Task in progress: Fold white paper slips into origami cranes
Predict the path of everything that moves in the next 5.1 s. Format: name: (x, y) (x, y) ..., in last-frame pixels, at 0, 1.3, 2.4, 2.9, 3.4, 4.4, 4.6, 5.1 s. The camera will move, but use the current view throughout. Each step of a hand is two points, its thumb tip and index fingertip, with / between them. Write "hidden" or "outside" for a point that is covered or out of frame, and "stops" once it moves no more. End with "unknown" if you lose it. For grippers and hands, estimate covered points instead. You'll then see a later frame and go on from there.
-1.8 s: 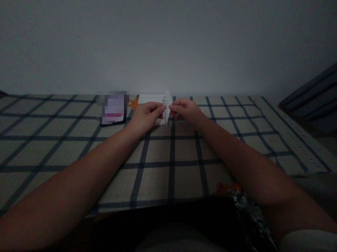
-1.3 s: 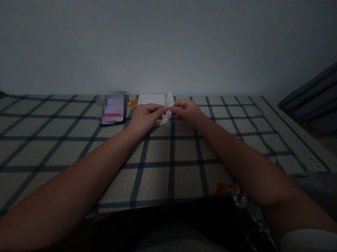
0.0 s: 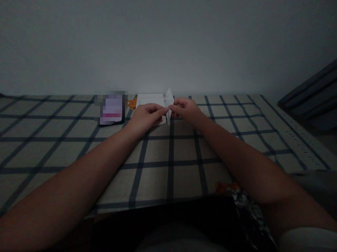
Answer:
folded white paper slip: (169, 105) (171, 102) (174, 100) (173, 100) (176, 97) (174, 99) stops
left hand: (170, 109)/(166, 112) (172, 113)/(170, 116) (174, 116)/(172, 117) (174, 116)/(171, 118) (173, 114)/(172, 117) (174, 116)/(172, 120) (172, 114)/(169, 120) (173, 113)/(171, 116)
right hand: (168, 107)/(171, 111) (168, 104)/(174, 109) (171, 98)/(176, 104) (170, 99)/(177, 105) (173, 96)/(179, 102) (170, 98)/(178, 104) (170, 99)/(177, 105) (169, 101)/(175, 106)

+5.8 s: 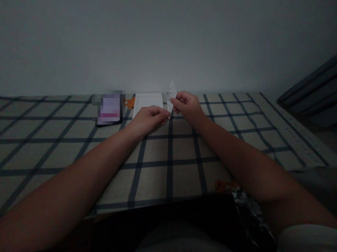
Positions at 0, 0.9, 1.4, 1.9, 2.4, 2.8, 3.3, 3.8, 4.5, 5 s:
folded white paper slip: (172, 98) (167, 101) (166, 104) (168, 112) (163, 111) (162, 109) (161, 106) (161, 113) (163, 114) (164, 114)
left hand: (171, 114)/(168, 118) (168, 111)/(165, 114) (169, 112)/(165, 116) (166, 113)/(164, 116) (164, 108)/(159, 108) (165, 108)/(159, 114) (165, 107)/(160, 113) unknown
right hand: (168, 98)/(175, 104) (164, 103)/(171, 107) (163, 105)/(169, 110) (163, 109)/(165, 108) (165, 111)/(168, 111) (165, 109)/(167, 110) (164, 107)/(167, 110) (165, 112)/(166, 112) (165, 114)/(169, 116) (170, 113)/(170, 119)

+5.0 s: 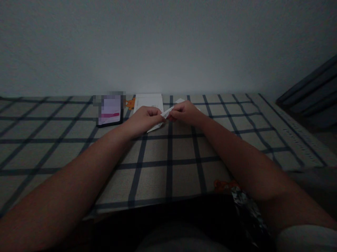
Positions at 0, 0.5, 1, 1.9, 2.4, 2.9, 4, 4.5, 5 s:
folded white paper slip: (164, 115) (163, 110) (163, 110) (163, 115) (164, 116) (165, 116) (165, 114) (167, 114) (164, 108)
left hand: (166, 121)/(160, 124) (166, 113)/(162, 120) (165, 112)/(163, 118) (167, 114)/(166, 118) unknown
right hand: (170, 113)/(169, 119) (167, 111)/(170, 114) (169, 104)/(169, 111) (166, 111)/(166, 111) (168, 109)/(170, 114) (168, 112)/(169, 113) (171, 113)/(173, 117) (169, 115)/(170, 116) (167, 109)/(169, 112)

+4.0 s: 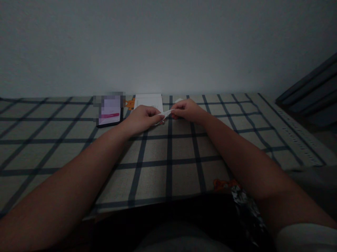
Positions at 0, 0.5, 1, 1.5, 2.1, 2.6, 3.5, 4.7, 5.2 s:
left hand: (165, 118)/(162, 123) (168, 118)/(165, 124) (165, 111)/(163, 115) (165, 113)/(160, 120) (165, 113)/(160, 119) (164, 111)/(159, 118) (165, 110)/(164, 112) (168, 113)/(166, 109) (169, 114)/(167, 110)
right hand: (171, 113)/(173, 117) (168, 115)/(169, 116) (167, 109)/(169, 112) (166, 110)/(168, 114) (167, 113)/(169, 117) (167, 114)/(168, 114) (166, 107)/(170, 112) (164, 110)/(168, 109) (165, 110)/(168, 109)

